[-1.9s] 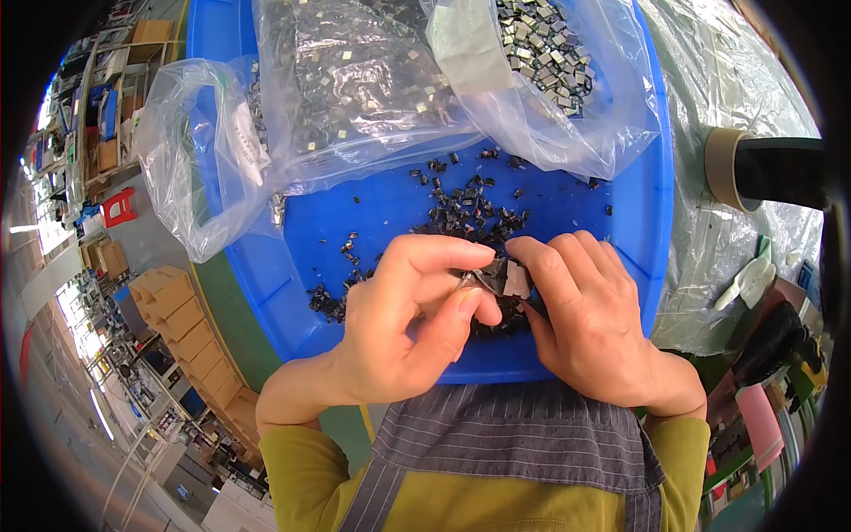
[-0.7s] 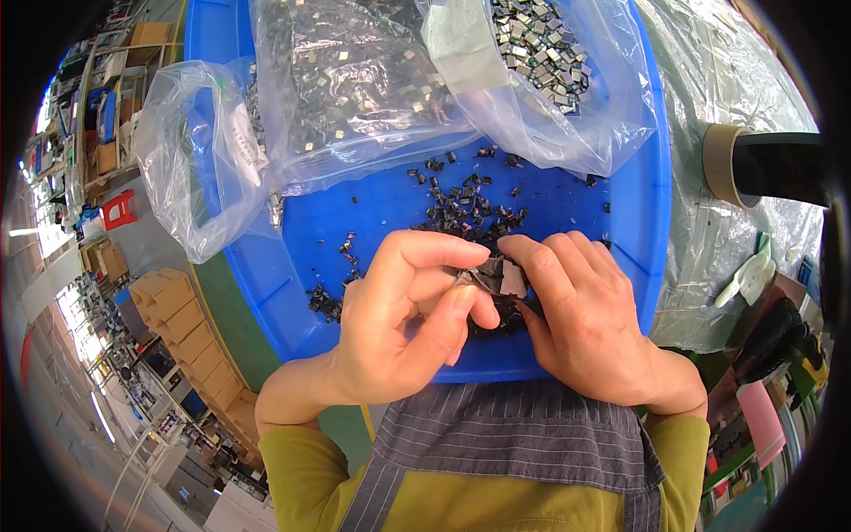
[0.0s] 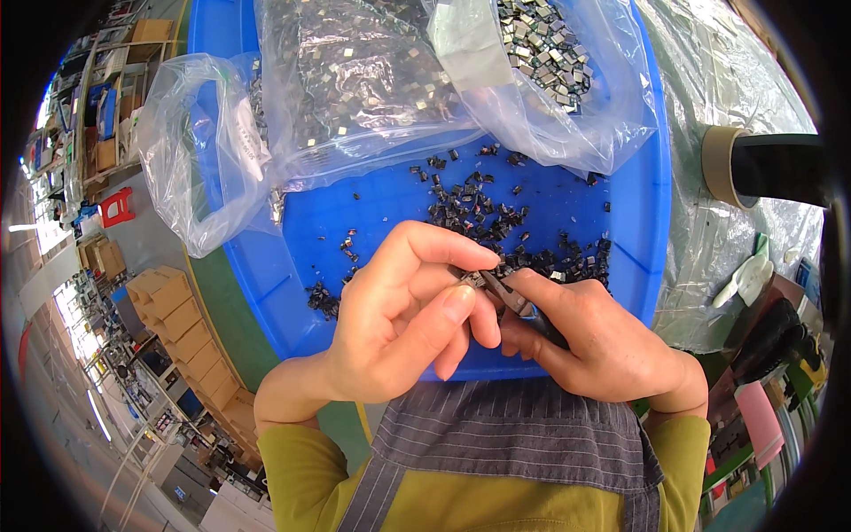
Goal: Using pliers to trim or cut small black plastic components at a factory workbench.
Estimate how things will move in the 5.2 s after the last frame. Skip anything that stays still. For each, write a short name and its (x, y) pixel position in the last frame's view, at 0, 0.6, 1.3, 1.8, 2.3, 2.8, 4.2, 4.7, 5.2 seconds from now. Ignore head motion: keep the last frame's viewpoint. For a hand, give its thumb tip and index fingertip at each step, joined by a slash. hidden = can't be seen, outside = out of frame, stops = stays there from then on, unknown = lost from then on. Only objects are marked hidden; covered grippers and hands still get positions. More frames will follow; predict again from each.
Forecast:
blue-handled cutting pliers: (516, 302) (522, 300) (526, 310) (525, 303) (532, 288) (598, 296) (542, 303) (547, 299) (549, 260)
left hand: (459, 287)/(475, 251) (470, 303)/(484, 220) (473, 288)/(500, 218) (480, 284)/(472, 270) (459, 278)/(463, 261) (457, 273)/(466, 272) (342, 137)/(335, 125) (347, 143)/(340, 125) (480, 261)/(496, 220)
right hand: (510, 338)/(504, 303) (512, 339)/(501, 306) (512, 355)/(503, 328) (508, 351)/(496, 315) (516, 320)/(508, 280) (549, 309)/(547, 241) (535, 332)/(535, 298) (537, 322)/(530, 288) (549, 284)/(537, 237)

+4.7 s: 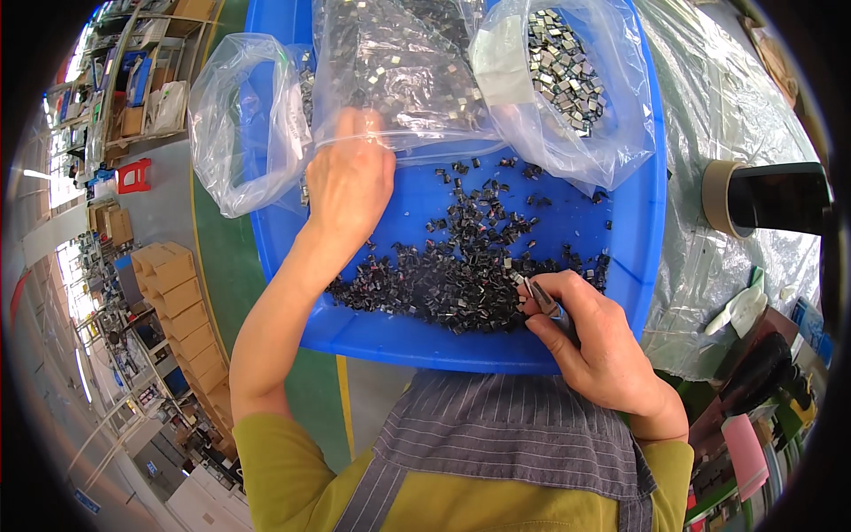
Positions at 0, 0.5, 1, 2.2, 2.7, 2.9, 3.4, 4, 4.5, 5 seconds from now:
blue-handled cutting pliers: (547, 301) (552, 265) (564, 271) (563, 270) (565, 273) (562, 279) (557, 288) (550, 284) (542, 283) (540, 285)
small black and silver component: hidden (511, 241) (520, 255) hidden (531, 261) (529, 265) (520, 277) (515, 264) (517, 258) (511, 255)
left hand: (379, 141)/(375, 124) (491, 251)/(508, 217) (508, 265)/(528, 210) unknown
right hand: (535, 322)/(531, 288) (550, 289)/(542, 243) (537, 296)/(534, 242) (536, 292)/(536, 239) (534, 291)/(545, 260) (529, 293)/(547, 274) (523, 307)/(539, 289) (525, 311)/(532, 293) (522, 306)/(525, 281) (517, 313)/(519, 286)

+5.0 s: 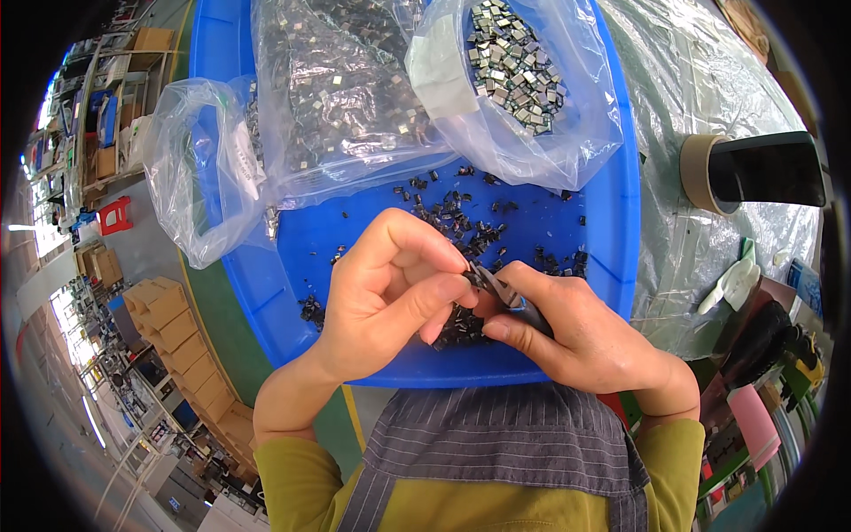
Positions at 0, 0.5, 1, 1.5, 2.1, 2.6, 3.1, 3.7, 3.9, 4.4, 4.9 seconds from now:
small black and silver component: (472, 277) (471, 277) (471, 277) (471, 277) (465, 293) (453, 279) (456, 286) stops
right hand: (488, 330)/(489, 300) (490, 323)/(496, 303) (485, 331)/(505, 312) (486, 330)/(504, 315) (487, 329)/(501, 304) (539, 300)/(511, 251) (539, 300)/(518, 259) (504, 322)/(510, 299) (503, 318)/(507, 287) (519, 310)/(516, 281) (496, 336)/(504, 312)

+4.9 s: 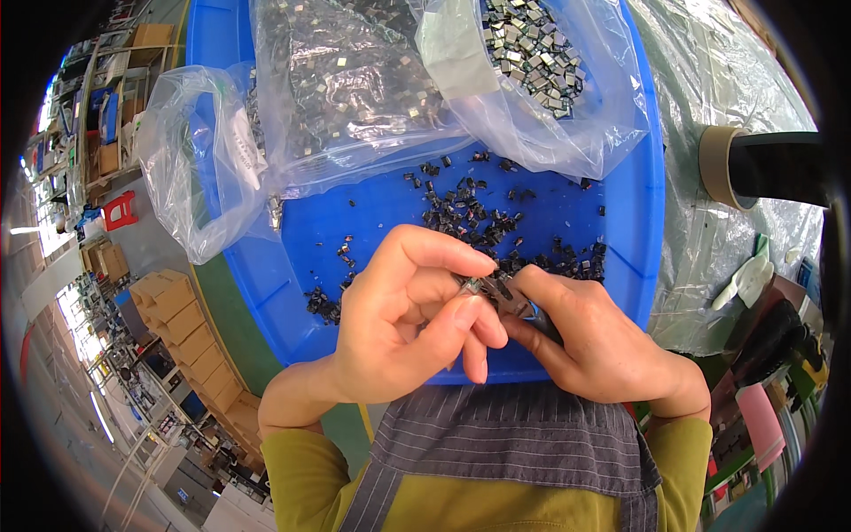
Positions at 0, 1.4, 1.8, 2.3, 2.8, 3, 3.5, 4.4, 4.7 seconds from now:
blue-handled cutting pliers: (517, 302) (526, 289) (522, 279) (521, 284) (521, 282) (521, 283) (518, 288) (524, 273) (514, 275)
small black and silver component: (473, 285) (476, 276) (472, 280) (470, 285) (470, 285) (472, 284) (473, 279) (475, 270) (466, 268)
right hand: (512, 331)/(521, 306) (516, 315)/(514, 287) (535, 301)/(520, 256) (539, 296)/(527, 259) (537, 303)/(520, 250) (541, 301)/(522, 250) (527, 309)/(519, 273) (531, 303)/(515, 251) (538, 291)/(519, 225)

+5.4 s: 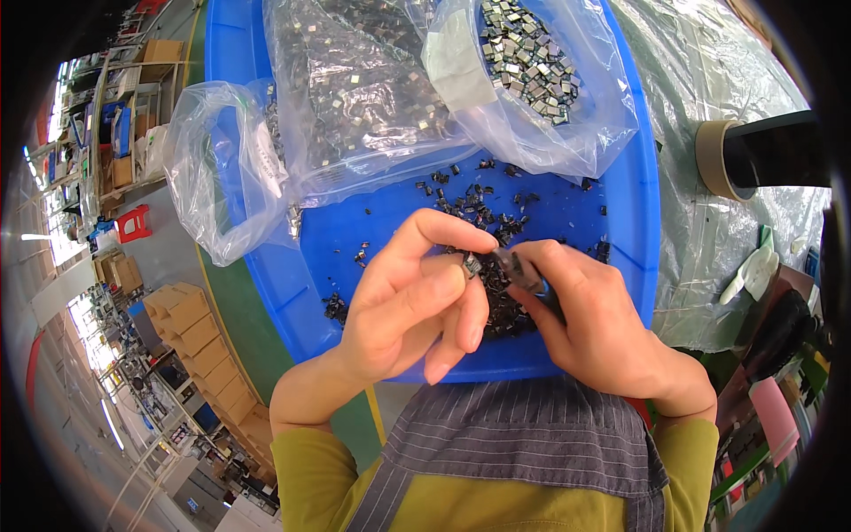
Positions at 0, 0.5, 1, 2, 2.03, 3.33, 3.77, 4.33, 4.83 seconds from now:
blue-handled cutting pliers: (529, 277) (523, 307) (523, 307) (574, 240) (558, 256) (545, 338) (562, 322) (565, 308) (539, 245)
small black and silver component: (471, 266) (484, 293) (483, 291) (415, 291) (417, 291) hidden hidden hidden hidden
large clear zip bag of components: (367, 97) (367, 97) (367, 97) (367, 97) (367, 97) (367, 97) (357, 66) (358, 83) (359, 104)
left hand: (444, 260)/(480, 230) (470, 300)/(500, 211) (472, 294)/(498, 214) (464, 293)/(468, 282) (456, 289)/(462, 276) (438, 143)/(458, 93) (387, 112)/(394, 89) (413, 154)/(411, 147) (475, 241)/(477, 193)
right hand: (523, 294)/(519, 264) (514, 341)/(502, 317) (512, 344)/(503, 318) (527, 300)/(526, 280) (525, 303)/(523, 280) (552, 337)/(538, 302) (549, 340)/(549, 310) (548, 322)/(545, 297) (535, 269)/(525, 231)

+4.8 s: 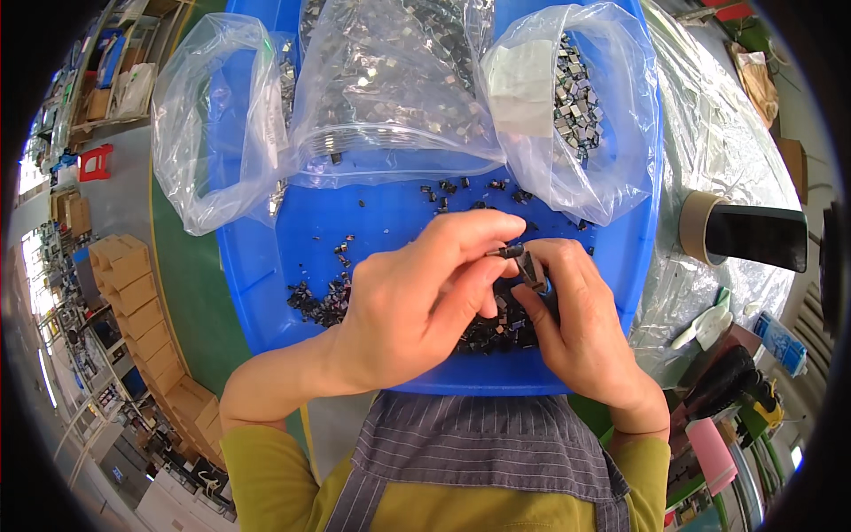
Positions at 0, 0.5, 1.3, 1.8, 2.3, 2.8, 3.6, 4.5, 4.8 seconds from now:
blue-handled cutting pliers: (535, 273) (545, 280) (544, 276) (544, 278) (544, 279) (540, 287) (514, 317) (516, 319) (515, 304)
small black and silver component: (508, 251) (522, 267) (523, 266) (523, 266) (521, 270) (519, 275) (500, 304) (501, 294) (501, 289)
left hand: (492, 262)/(507, 217) (506, 274)/(529, 219) stops

